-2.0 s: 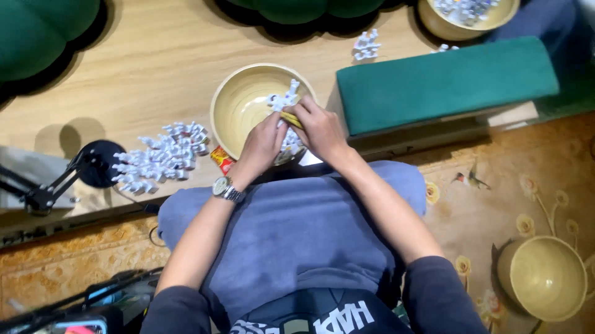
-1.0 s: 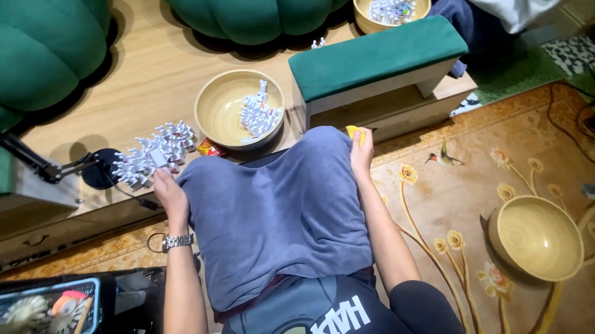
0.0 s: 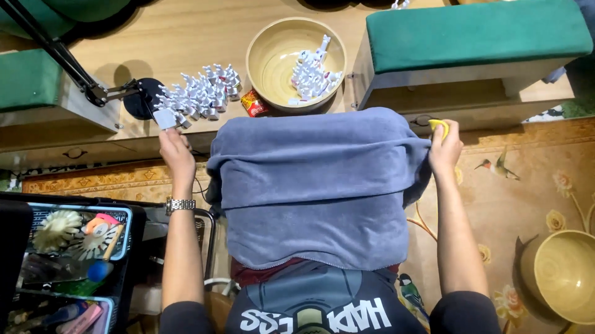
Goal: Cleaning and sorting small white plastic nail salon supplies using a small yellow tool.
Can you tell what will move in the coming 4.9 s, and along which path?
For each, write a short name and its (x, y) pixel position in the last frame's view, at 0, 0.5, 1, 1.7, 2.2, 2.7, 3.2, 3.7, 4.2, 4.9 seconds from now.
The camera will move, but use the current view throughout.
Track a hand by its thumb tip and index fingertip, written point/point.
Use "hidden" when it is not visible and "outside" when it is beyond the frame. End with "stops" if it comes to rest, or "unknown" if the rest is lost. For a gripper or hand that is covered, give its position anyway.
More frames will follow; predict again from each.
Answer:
yellow round sponge: (439, 128) (377, 1) outside (317, 2) outside (304, 4) (304, 5) outside outside (309, 3)
white nail polish bottle: (165, 121) (266, 6) outside (305, 9) (300, 4) (298, 4) (296, 9) (296, 5) outside (285, 5)
left hand: (170, 131)/(182, 136) (265, 21)/(266, 26) (290, 3)/(289, 5) (307, 21)/(302, 14) (299, 17)/(293, 10) (298, 18)/(293, 12) (297, 22)/(291, 17) (297, 13)/(290, 6) outside (284, 9)/outside
right hand: (442, 127)/(442, 124) outside outside (312, 6)/outside outside (300, 4)/outside (299, 3)/outside outside outside outside

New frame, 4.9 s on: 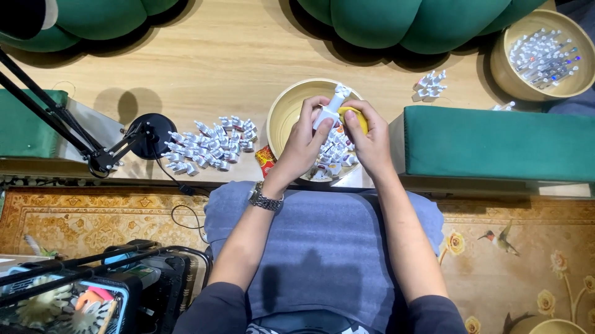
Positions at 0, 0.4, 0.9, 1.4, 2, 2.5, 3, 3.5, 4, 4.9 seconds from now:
yellow round sponge: (356, 117) (365, 112) (344, 112) (344, 113) (390, 102) (340, 116) (351, 107) (383, 101) (378, 109) (369, 125)
white nail polish bottle: (329, 113) (328, 114) (329, 121) (332, 126) (338, 117) (331, 119) (336, 125) (357, 103) hidden hidden
left hand: (328, 120)/(328, 104) (331, 121)/(327, 105) (336, 119)/(337, 114) (327, 116)/(336, 116) (339, 122)/(346, 113) (339, 128)/(332, 108) (340, 134)/(338, 113) (361, 122)/(355, 98) (324, 126)/(323, 127) (201, 121)/(206, 114)
right hand: (351, 108)/(342, 107) (359, 105)/(350, 100) (348, 115)/(342, 106) (348, 118)/(342, 109) (391, 97)/(386, 89) (342, 122)/(335, 113) (350, 113)/(345, 106) (368, 94)/(371, 92) (311, 123)/(306, 123) (360, 125)/(363, 118)

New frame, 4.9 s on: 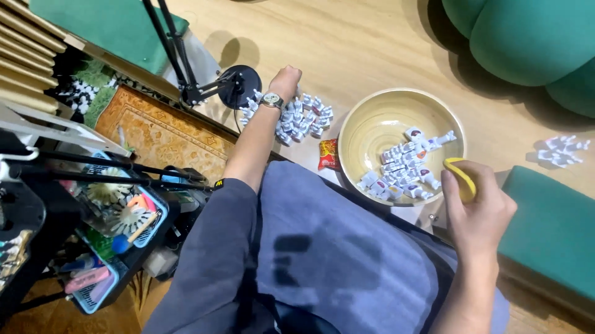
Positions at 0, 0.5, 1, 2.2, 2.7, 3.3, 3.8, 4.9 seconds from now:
yellow round sponge: (461, 176) (467, 170) (481, 168) (523, 183) (467, 170) (468, 171) (447, 168) (480, 163)
white nail polish bottle: hidden hidden hidden (471, 174) (443, 157) (440, 152) (451, 160) (457, 169)
left hand: (286, 91)/(293, 87) (317, 72)/(316, 71) (411, 150)/(408, 144) (458, 172)/(456, 165) (443, 155)/(435, 153) (429, 138)/(416, 149) (435, 146)/(423, 161) (445, 162)/(439, 162)
right hand: (449, 171)/(456, 166) (457, 166)/(463, 161) (470, 167)/(480, 154) (522, 181)/(517, 163) (451, 169)/(450, 156) (453, 171)/(451, 154) (432, 171)/(430, 158) (449, 175)/(476, 149)

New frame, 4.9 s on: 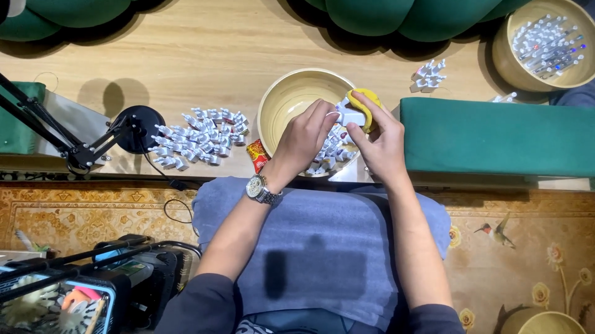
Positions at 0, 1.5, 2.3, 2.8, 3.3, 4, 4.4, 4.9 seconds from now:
yellow round sponge: (363, 105) (360, 109) (360, 110) (355, 110) (352, 112) (352, 111) (340, 108) (341, 109)
white nail polish bottle: (351, 117) (348, 121) (348, 120) (345, 122) (344, 124) (341, 123) (329, 120) (331, 122)
left hand: (338, 115)/(335, 117) (339, 120)/(333, 116) (340, 121)/(333, 115) (337, 122)/(331, 117) (336, 122)/(328, 120) (335, 121)/(327, 118) (323, 117)/(315, 114) (326, 120)/(319, 115)
right hand: (347, 124)/(356, 95) (344, 127)/(351, 97) (343, 128)/(351, 97) (341, 129)/(346, 102) (343, 128)/(342, 106) (339, 127)/(341, 105) (329, 126)/(329, 104) (328, 125)/(330, 101)

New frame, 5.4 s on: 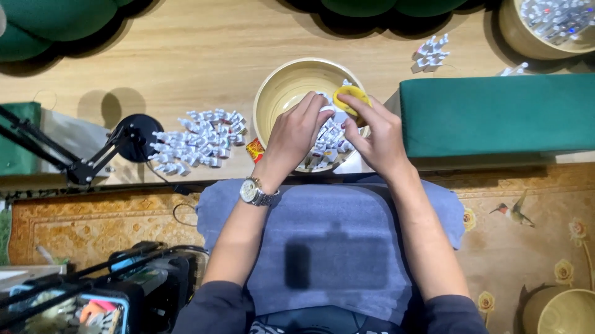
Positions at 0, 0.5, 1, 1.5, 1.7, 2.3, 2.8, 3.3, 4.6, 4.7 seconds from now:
yellow round sponge: (352, 100) (342, 103) (365, 99) (344, 107) (343, 104) (360, 102) (347, 102) (341, 113) stops
white nail polish bottle: (337, 112) (329, 116) (326, 104) (324, 106) (325, 109) (322, 97) (325, 108) (316, 94) (317, 104) (320, 98)
left hand: (335, 112)/(328, 106) (325, 114)/(319, 108) (310, 102)/(307, 107) (315, 102)/(312, 111) (318, 104)/(315, 116) (302, 95)/(304, 110) (316, 105)/(315, 114) (295, 92)/(298, 106) (306, 98)/(305, 119) (291, 88)/(302, 115)
right hand: (345, 117)/(338, 94) (331, 118)/(327, 96) (368, 102)/(361, 86) (336, 114)/(336, 109) (331, 114)/(335, 111) (350, 104)/(354, 101) (336, 112)/(337, 103) (326, 120)/(327, 115) (327, 119)/(329, 122) (329, 120)/(333, 120)

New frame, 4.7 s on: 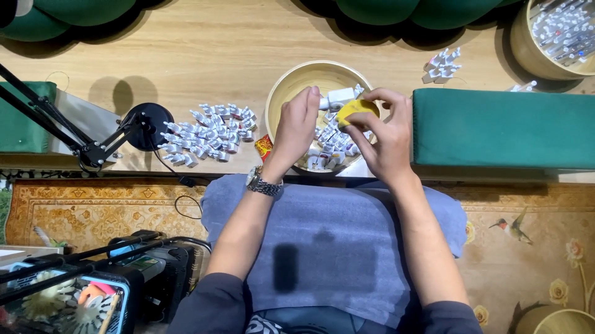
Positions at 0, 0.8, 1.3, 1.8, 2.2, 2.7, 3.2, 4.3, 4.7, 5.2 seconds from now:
yellow round sponge: (358, 113) (363, 96) (373, 102) (369, 108) (365, 110) (366, 107) (365, 109) (369, 107) (367, 110) (371, 103)
white nail polish bottle: (338, 97) (352, 109) (363, 110) (360, 116) (358, 120) (359, 117) (359, 118) (363, 116) (362, 118) (364, 111)
left hand: (311, 87)/(319, 114) (347, 107)/(343, 124) (343, 110)/(349, 113) (345, 117)/(346, 108) (346, 121)/(343, 104) (331, 120)/(336, 100) (347, 118)/(339, 98) (350, 115)/(345, 113) (347, 120)/(347, 115) (339, 114)/(343, 104)
right hand: (347, 119)/(350, 119) (367, 103)/(371, 86) (359, 114)/(376, 83) (354, 122)/(368, 92) (353, 124)/(362, 95) (357, 123)/(367, 94) (355, 122)/(365, 95) (358, 121)/(369, 94) (357, 122)/(364, 96) (361, 115)/(374, 91)

